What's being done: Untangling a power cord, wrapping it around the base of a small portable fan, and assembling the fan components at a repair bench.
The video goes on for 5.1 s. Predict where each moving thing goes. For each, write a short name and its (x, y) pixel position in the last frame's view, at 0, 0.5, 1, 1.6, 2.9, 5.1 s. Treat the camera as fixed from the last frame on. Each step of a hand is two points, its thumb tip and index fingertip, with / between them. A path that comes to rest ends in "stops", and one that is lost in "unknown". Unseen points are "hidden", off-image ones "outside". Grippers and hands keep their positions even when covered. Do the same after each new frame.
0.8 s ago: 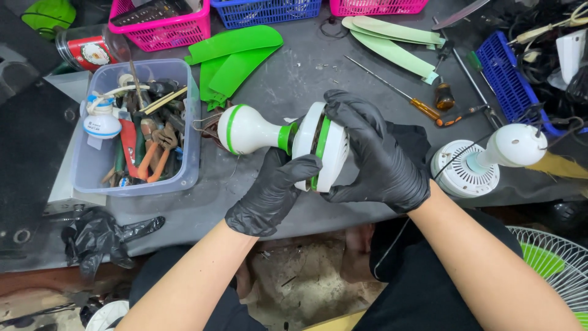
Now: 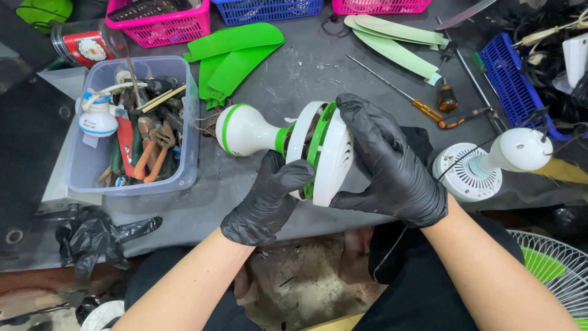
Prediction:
white and green fan body with brown cord: (294, 143) (298, 143) (297, 142) (302, 144) (306, 139) (302, 142)
left hand: (308, 175)/(301, 149) (314, 174)/(317, 150) (313, 173)/(314, 152) (326, 167)/(327, 138) (303, 144)/(322, 122) (320, 174)/(324, 117)
right hand: (325, 200)/(345, 108) (325, 195)/(350, 106) (323, 192)/(346, 104) (326, 207)/(344, 99) (325, 200)/(343, 115) (321, 213)/(358, 122)

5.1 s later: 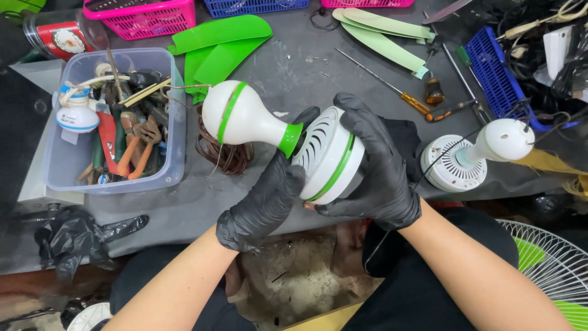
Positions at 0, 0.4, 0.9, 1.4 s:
white and green fan body with brown cord: (291, 140) (295, 142) (313, 123) (273, 99)
left hand: (310, 171)/(314, 114) (324, 174)/(321, 120) (332, 159)/(306, 116) (279, 138)/(245, 102)
right hand: (312, 211)/(347, 118) (310, 211)/(342, 119) (300, 171)/(348, 120) (265, 159)/(308, 114)

